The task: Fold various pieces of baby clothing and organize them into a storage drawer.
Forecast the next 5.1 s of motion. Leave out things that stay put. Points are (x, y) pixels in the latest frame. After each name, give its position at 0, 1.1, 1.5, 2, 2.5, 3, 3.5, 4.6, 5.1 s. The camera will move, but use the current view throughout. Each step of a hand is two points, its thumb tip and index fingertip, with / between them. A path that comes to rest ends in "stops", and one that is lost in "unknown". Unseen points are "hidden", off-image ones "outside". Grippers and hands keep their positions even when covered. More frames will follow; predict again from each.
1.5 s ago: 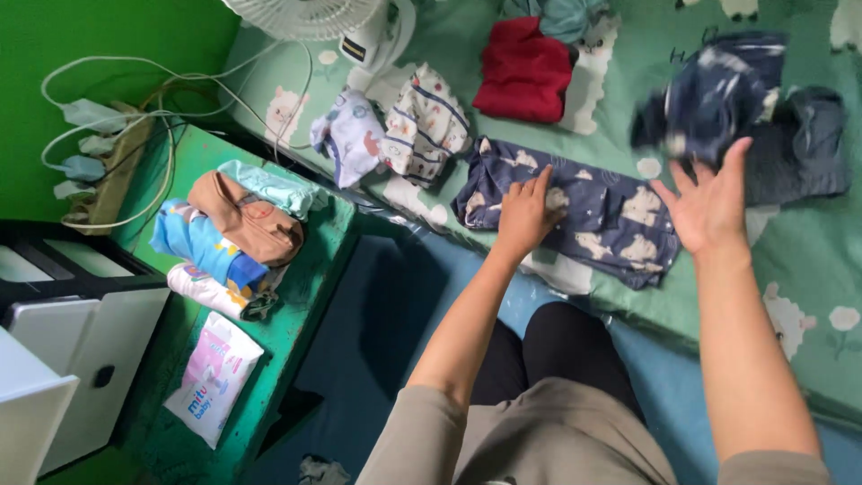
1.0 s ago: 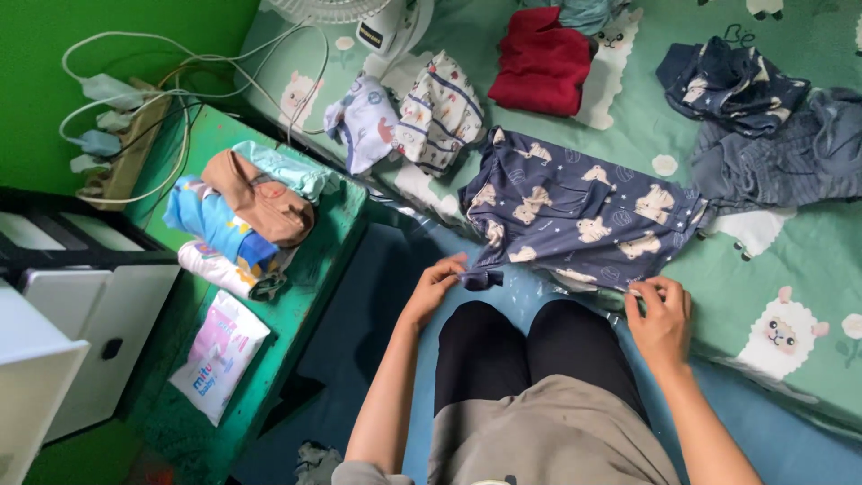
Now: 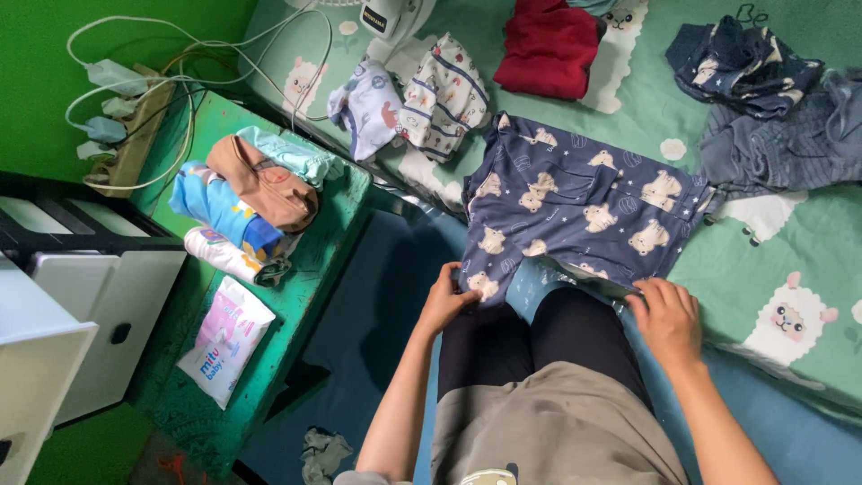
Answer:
navy bear-print baby shirt: (582, 209) (596, 204) (596, 215) (589, 207) (556, 217) (536, 231) stops
navy bear-print baby pants: (741, 67) (741, 67) (741, 67) (741, 67) (741, 67) (646, 159) (698, 346) (654, 363) (706, 270)
left hand: (479, 288)/(461, 268) (491, 196)/(481, 189) (494, 213)/(490, 184) (489, 204)/(485, 194) (537, 246)/(544, 206) (608, 174)/(613, 138) (650, 338)/(654, 295) (639, 417)/(644, 321) (507, 278)/(514, 251)
right hand: (630, 303)/(643, 287) (667, 237)/(680, 232) (549, 173)/(557, 185) (611, 215)/(622, 215) (672, 148)/(675, 138) (681, 166)/(678, 150) (846, 322)/(805, 280) (757, 377)/(775, 331) outside

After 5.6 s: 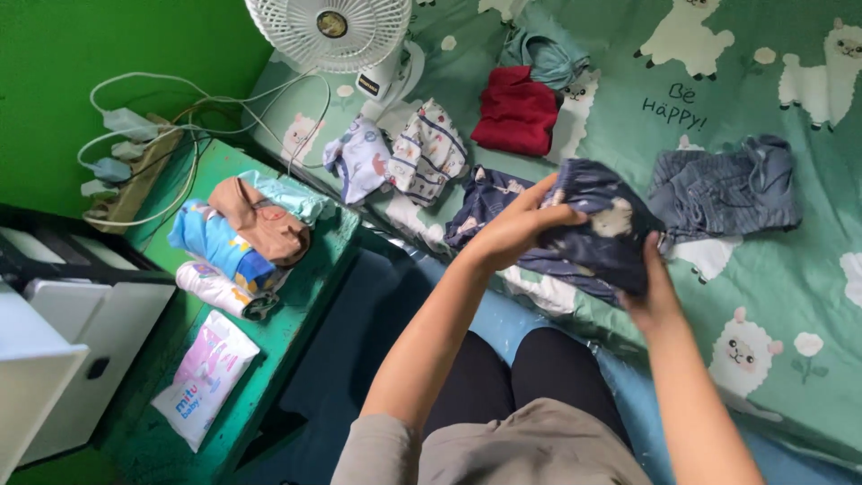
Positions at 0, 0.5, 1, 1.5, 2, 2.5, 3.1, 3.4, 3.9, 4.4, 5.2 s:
navy bear-print baby shirt: (492, 209) (492, 209) (541, 205) (528, 208) (509, 210) (516, 210) (508, 202) (502, 203) (493, 204) (476, 234) outside
navy bear-print baby pants: (599, 226) (573, 234) (560, 230) (550, 232) (533, 230) (537, 236) (537, 231) (526, 236) hidden hidden hidden
left hand: (577, 216)/(587, 180) (516, 212)/(507, 187) (589, 276)/(575, 234) (599, 304)/(583, 251) (566, 257)/(554, 237) (568, 301)/(561, 272) (541, 269)/(532, 255) (526, 262)/(517, 248) (510, 254)/(507, 245) (488, 262)/(491, 257) (460, 418)/(459, 382)
right hand: (641, 233)/(629, 216) (612, 241)/(622, 255) (597, 228)/(613, 226) (595, 257)/(600, 251) (597, 256)/(571, 240) (576, 274)/(573, 265) (557, 262)/(552, 252) (539, 258)/(529, 240) (529, 271)/(516, 245) (489, 249)/(502, 237) (491, 349)/(483, 333)

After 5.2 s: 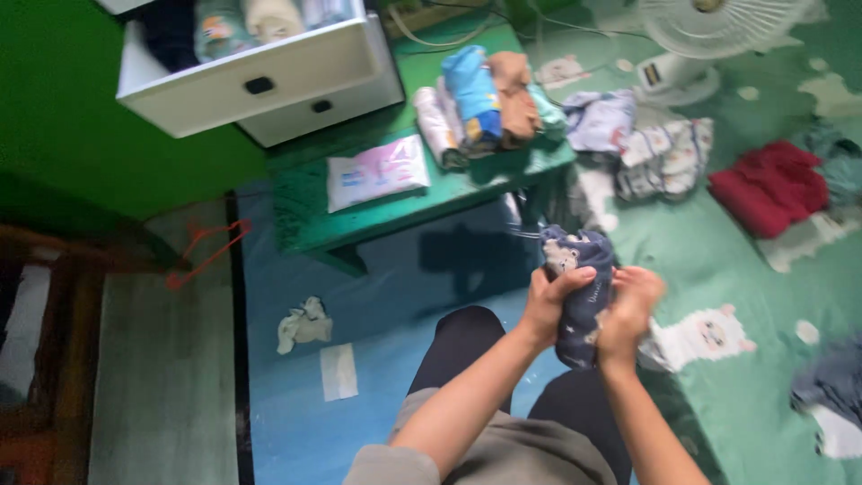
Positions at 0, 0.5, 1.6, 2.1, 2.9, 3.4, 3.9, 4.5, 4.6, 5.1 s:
navy bear-print baby shirt: (579, 294) (393, 178) (362, 15) (330, 0) outside outside (332, 2) outside (315, 0) outside
rolled light blue striped garment: (327, 11) (327, 11) outside (330, 19) (307, 19) (300, 17) (301, 23) (318, 39) (310, 33) (270, 7)
left hand: (586, 274)/(595, 261) (349, 140)/(400, 121) outside/(325, 13) (345, 34)/(347, 29) (319, 42)/(319, 36) (310, 40)/(318, 38) (312, 52)/(320, 40) (315, 45)/(312, 9) (308, 39)/(306, 2) (202, 72)/(209, 68)
right hand: (618, 274)/(609, 268) (393, 217)/(441, 151) outside outside (304, 2)/outside (317, 11)/outside (335, 31)/outside (321, 33)/outside (321, 38)/outside (246, 95)/(248, 98)

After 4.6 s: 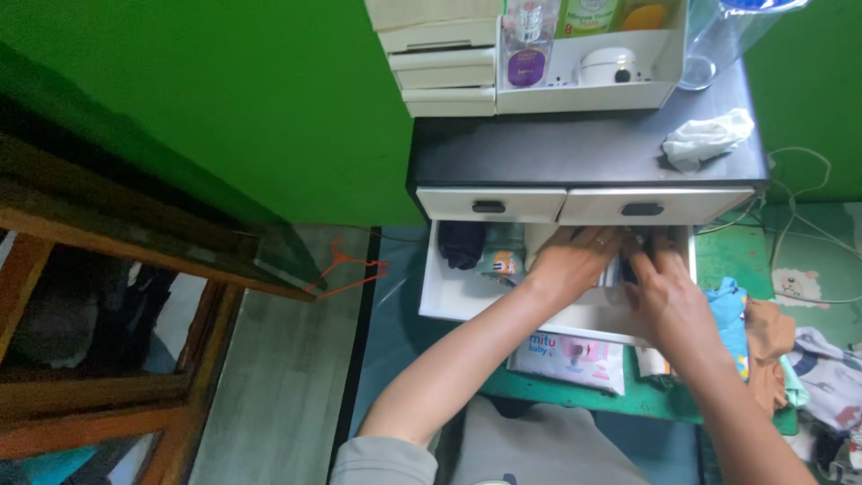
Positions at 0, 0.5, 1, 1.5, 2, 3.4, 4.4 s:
white patterned baby garment with navy stripes: outside outside outside outside outside outside (819, 420)
rolled light blue striped garment: (607, 264) (597, 248) stops
left hand: (597, 262)/(616, 231) (495, 290)/(495, 275) (496, 302)/(491, 264) (505, 302)/(496, 286) (528, 303)/(514, 296) outside (798, 454)/(825, 436)
right hand: (632, 292)/(633, 246) (514, 301)/(507, 292) (554, 294)/(559, 293) (609, 294)/(623, 295) (598, 316)/(613, 311) outside (801, 442)/(837, 426)

